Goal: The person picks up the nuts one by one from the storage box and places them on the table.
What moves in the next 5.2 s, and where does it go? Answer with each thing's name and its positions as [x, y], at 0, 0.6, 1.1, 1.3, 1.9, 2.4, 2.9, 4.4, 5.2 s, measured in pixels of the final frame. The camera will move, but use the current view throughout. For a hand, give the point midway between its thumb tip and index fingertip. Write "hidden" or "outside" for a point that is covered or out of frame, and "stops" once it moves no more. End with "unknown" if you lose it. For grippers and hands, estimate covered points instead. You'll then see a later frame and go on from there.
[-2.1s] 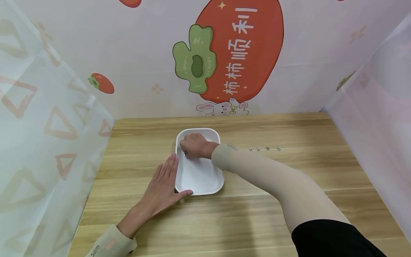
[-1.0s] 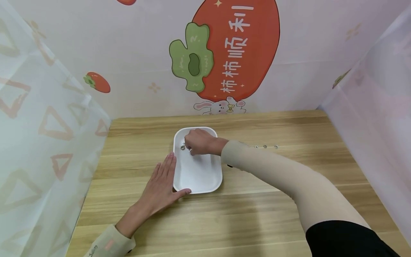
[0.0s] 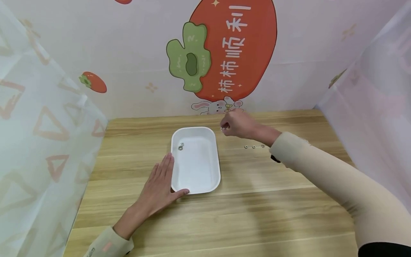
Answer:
silver hex nut: [223, 129] [239, 140] [241, 146] stops
right hand: [219, 131] [236, 141] [238, 147] [238, 148] [238, 148] [239, 146] [222, 138] [181, 149] [178, 148]

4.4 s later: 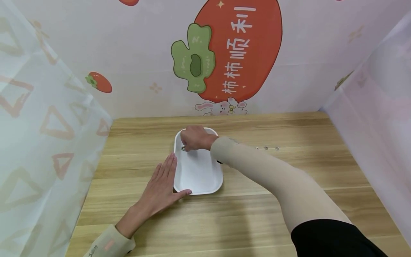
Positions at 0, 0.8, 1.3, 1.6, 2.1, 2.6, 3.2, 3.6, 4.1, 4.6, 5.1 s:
dark metal hex nut: [183, 148] [183, 148] [184, 149] [184, 149] [185, 150] [194, 142] [223, 131] [241, 141] [245, 154] stops
right hand: [184, 149] [181, 149] [181, 150] [182, 150] [181, 149] [190, 145] [220, 135] [239, 143] [244, 155] [244, 158] [245, 158]

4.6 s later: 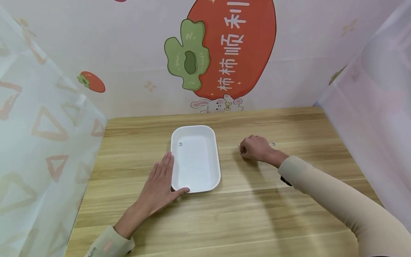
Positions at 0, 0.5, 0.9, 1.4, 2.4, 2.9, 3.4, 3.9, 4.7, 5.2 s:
right hand: [241, 155] [241, 155] [239, 152] [224, 142] [180, 141] [177, 143] [177, 142] [177, 143] [176, 140] [179, 139]

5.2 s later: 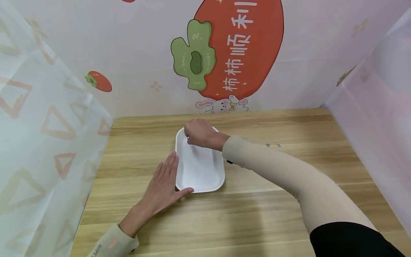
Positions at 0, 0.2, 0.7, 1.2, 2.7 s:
small silver hex nut: [188, 137] [193, 136] [220, 134] [252, 146] [257, 153]
right hand: [184, 139] [190, 139] [218, 136] [252, 146] [254, 155]

